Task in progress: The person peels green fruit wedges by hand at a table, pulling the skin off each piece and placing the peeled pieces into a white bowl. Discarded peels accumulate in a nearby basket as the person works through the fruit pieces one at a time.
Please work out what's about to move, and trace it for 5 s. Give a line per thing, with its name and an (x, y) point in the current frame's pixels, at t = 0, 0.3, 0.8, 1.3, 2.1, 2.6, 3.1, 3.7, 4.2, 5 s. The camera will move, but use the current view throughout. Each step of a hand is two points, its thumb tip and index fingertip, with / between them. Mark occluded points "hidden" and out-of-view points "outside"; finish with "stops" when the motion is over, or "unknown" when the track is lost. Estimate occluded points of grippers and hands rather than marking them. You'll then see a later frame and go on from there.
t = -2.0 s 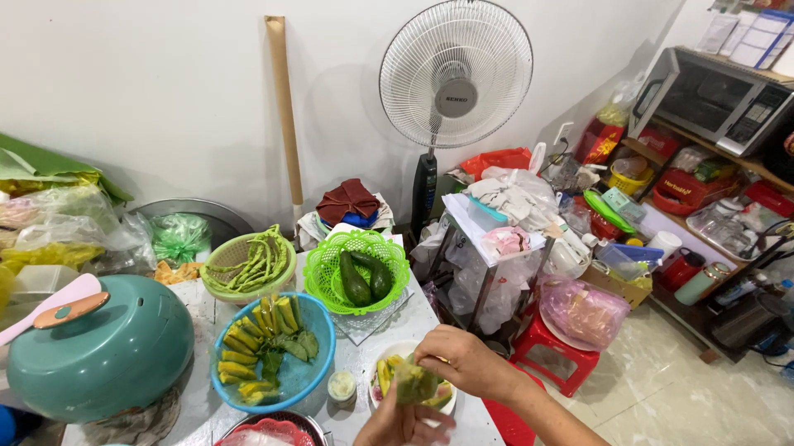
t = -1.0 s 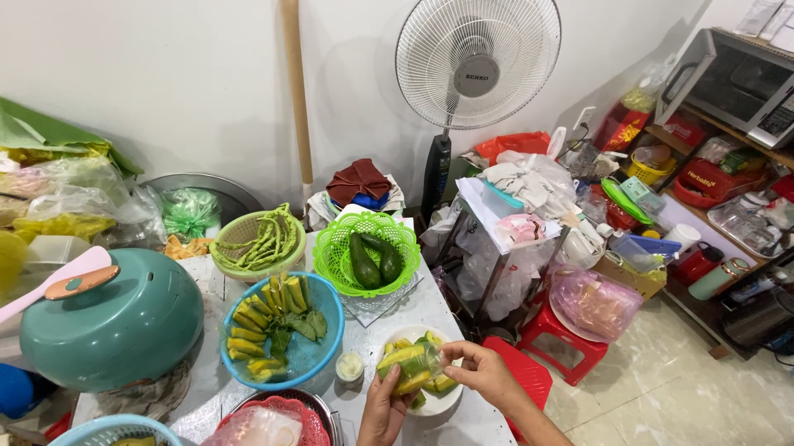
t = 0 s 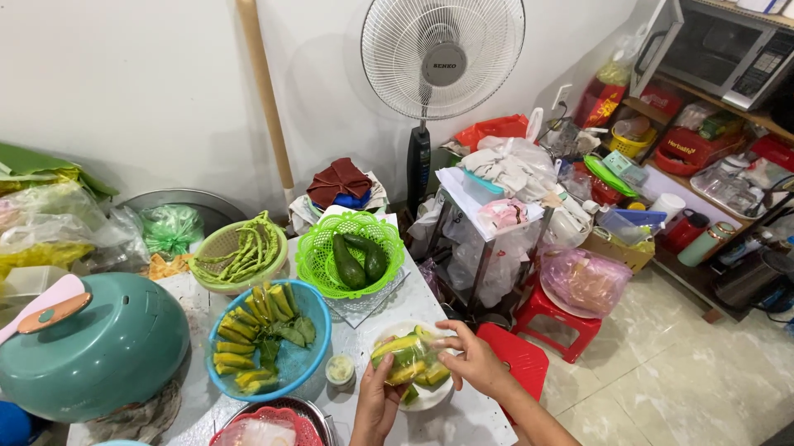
clear plastic bag of avocado slices: (403, 358) (389, 353) (376, 350) (352, 361) (358, 369) (374, 369) (382, 373) (376, 375) (361, 388) (376, 385)
short avocado slice: hidden hidden hidden (409, 354) (426, 347) (426, 354) (425, 361) (439, 349) (411, 361) (411, 369)
left hand: (387, 355)/(390, 341) (371, 349)/(377, 333) (353, 340)/(364, 327) (319, 350)/(339, 339) (322, 355)/(348, 347) (339, 352)/(364, 346) (350, 352)/(377, 347) (342, 361)/(368, 358) (327, 373)/(354, 368) (344, 366)/(371, 363)
right hand: (442, 357)/(440, 324) (425, 351)/(425, 301) (412, 338)/(404, 296) (407, 377)/(414, 364) (433, 359)/(431, 344) (437, 353)/(428, 343) (437, 363)/(428, 354) (447, 352)/(439, 344) (421, 355)/(414, 354) (424, 365)/(413, 363)

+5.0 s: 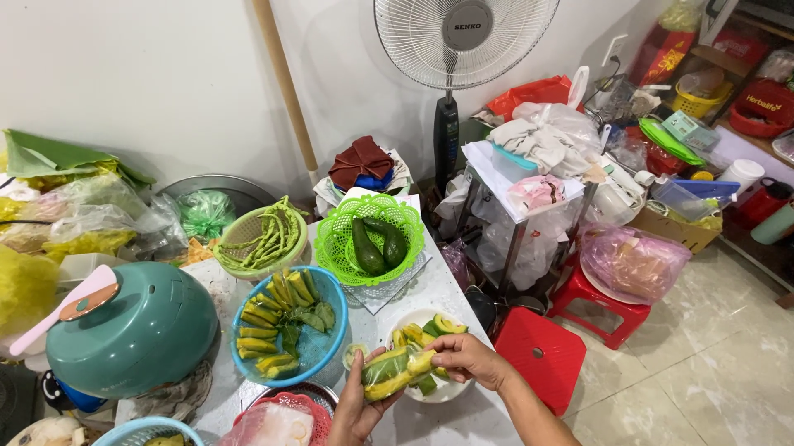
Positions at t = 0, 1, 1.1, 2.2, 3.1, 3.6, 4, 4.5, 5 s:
clear plastic bag of avocado slices: (388, 374) (413, 390) (413, 390) (413, 415) (424, 417) (431, 415) (430, 418) (426, 414) (428, 408)
left hand: (356, 355)/(384, 351) (396, 377)/(414, 362) (396, 381)/(417, 365) (397, 409)/(403, 386) (413, 415)/(423, 402) (420, 405)/(435, 400) (428, 405)/(425, 403) (418, 405)/(418, 399) (416, 393)/(414, 371)
right hand: (434, 358)/(424, 355) (420, 358)/(413, 352) (419, 358)/(413, 353) (416, 412)/(412, 402) (437, 440)/(434, 428) (446, 441)/(435, 434) (445, 441)/(437, 437) (445, 434)/(438, 425) (434, 403)/(438, 400)

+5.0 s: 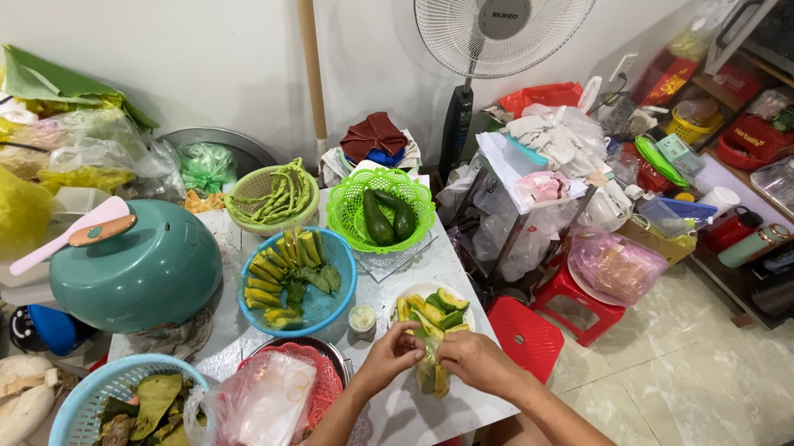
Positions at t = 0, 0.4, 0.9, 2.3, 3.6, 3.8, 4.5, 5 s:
clear plastic bag of avocado slices: (432, 369) (442, 356) (450, 360) (287, 274) (298, 277) stops
small clear plastic bag: hidden hidden hidden hidden (285, 393) (281, 402) (281, 410) (377, 399)
pinkish plastic bag holding a stack of small bags: (264, 396) (264, 396) (264, 396) (264, 396) (264, 396) (273, 395) (282, 405) (290, 383)
left hand: (422, 354)/(420, 335) (427, 359)/(442, 345) (439, 347)/(448, 336) (298, 261)/(277, 252) (336, 419)/(323, 399) (332, 415)/(325, 399) (284, 377)/(284, 375) (390, 365)/(377, 377)
right hand: (442, 363)/(446, 360) (463, 340)/(460, 338) (478, 347)/(473, 347) (485, 336)/(479, 331) (472, 339)/(459, 346) (473, 343)/(460, 350) (462, 350)/(450, 357) (455, 328)/(435, 327)

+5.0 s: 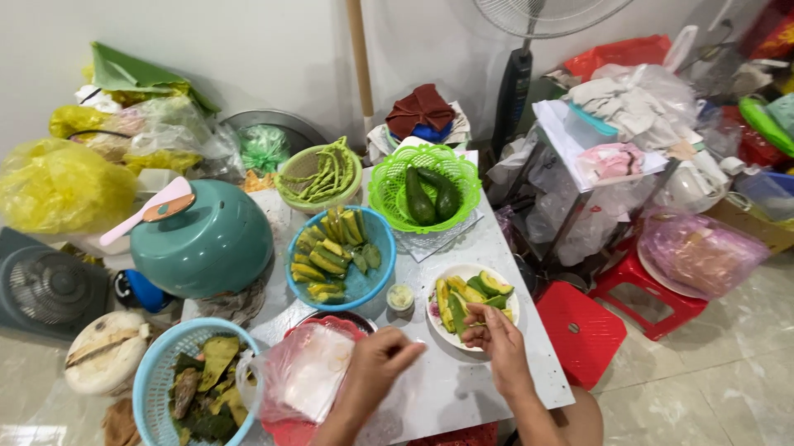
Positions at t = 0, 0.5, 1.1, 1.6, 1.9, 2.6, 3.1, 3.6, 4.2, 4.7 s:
small clear plastic bag: (403, 378) (482, 359) (484, 348) (483, 350) (488, 344) (473, 351) (469, 351) (465, 352) (447, 363) (418, 351)
left hand: (418, 347)/(405, 357) (492, 339)/(474, 342) (470, 358)/(465, 332) (466, 352)/(472, 347) (468, 348)/(463, 345) (457, 346)/(449, 345) (455, 350)/(444, 348) (455, 351)/(445, 348) (458, 391)/(462, 358) (433, 368)/(427, 338)
right hand: (488, 314)/(468, 311) (525, 330)/(496, 309) (534, 323)/(524, 300) (526, 326)/(517, 302) (551, 328)/(536, 300) (493, 353)/(483, 334) (486, 352)/(480, 329) (477, 357)/(472, 322) (474, 368)/(462, 330) (456, 337)/(467, 315)

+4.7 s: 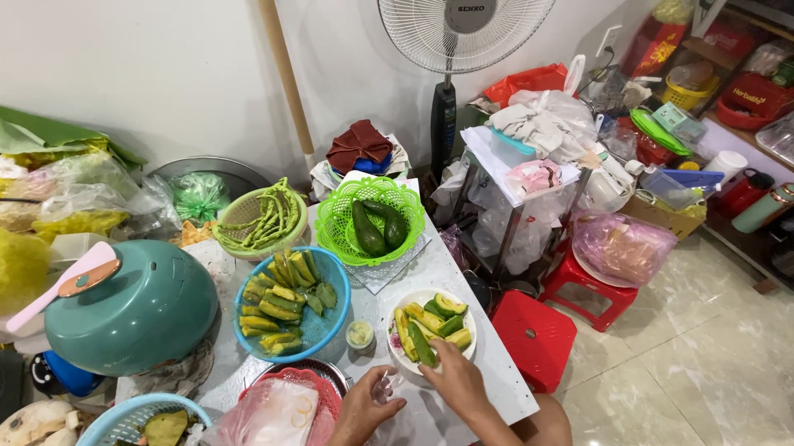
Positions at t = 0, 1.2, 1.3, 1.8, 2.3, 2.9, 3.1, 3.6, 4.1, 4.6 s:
small clear plastic bag: (387, 389) (381, 362) (382, 363) (392, 361) (399, 358) (422, 370) (426, 371) (429, 378) (431, 375) (427, 388)
long avocado wedge with green skin: (422, 344) (442, 334) (441, 331) (433, 344) (416, 350) (431, 362) (434, 363) (431, 374) (429, 370) (419, 391)
left hand: (405, 404)/(395, 373) (398, 371)/(374, 343) (398, 372)/(376, 343) (402, 375)/(384, 344) (415, 371)/(395, 337) (425, 385)/(413, 346) (413, 374)/(417, 361) (414, 366)/(424, 365) (436, 380)/(436, 364) (429, 372)/(433, 355)
right hand: (424, 366)/(432, 342) (453, 346)/(449, 332) (456, 339)/(449, 326) (445, 347)/(436, 337) (429, 356)/(422, 343) (442, 354)/(436, 344) (446, 356)/(440, 346) (443, 366)/(438, 356) (440, 361)/(438, 355) (434, 369)/(422, 358)

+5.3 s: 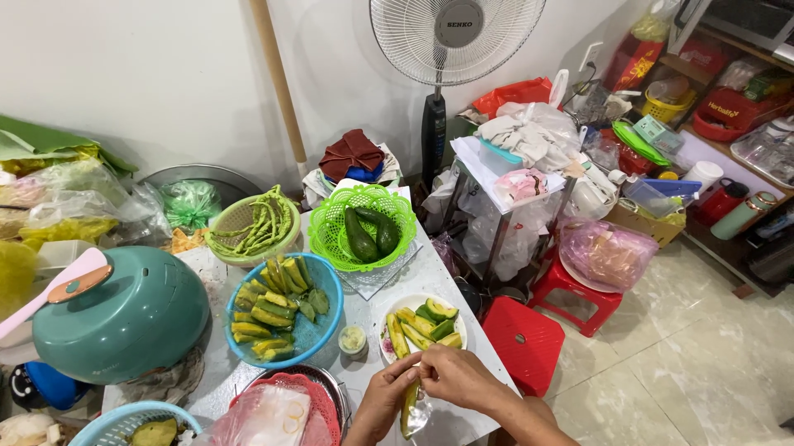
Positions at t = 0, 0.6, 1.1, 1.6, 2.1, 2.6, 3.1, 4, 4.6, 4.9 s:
small clear plastic bag: (414, 408) (420, 398) (424, 372) (425, 380) (424, 377) (421, 385) (417, 387) (422, 391) (422, 378) (419, 373)
long avocado wedge with green skin: (408, 406) (420, 398) (419, 370) (420, 376) (420, 375) (419, 385) (415, 387) (418, 392) (417, 379) (414, 376)
left hand: (417, 371)/(424, 357) (406, 373)/(421, 359) (428, 388)/(428, 368) (431, 392)/(430, 377) (434, 388)/(432, 375) (434, 388)/(434, 373) (431, 386)/(432, 373) (436, 392)/(437, 370) (435, 386)/(436, 368) (424, 387)/(431, 370)
right hand: (427, 381)/(435, 380) (429, 382)/(436, 378) (433, 362)/(424, 348) (442, 365)/(430, 360) (430, 366)/(434, 361) (431, 370)/(433, 362) (427, 370)/(431, 364) (432, 362)/(435, 361) (435, 350)/(438, 348) (436, 349)/(439, 348)

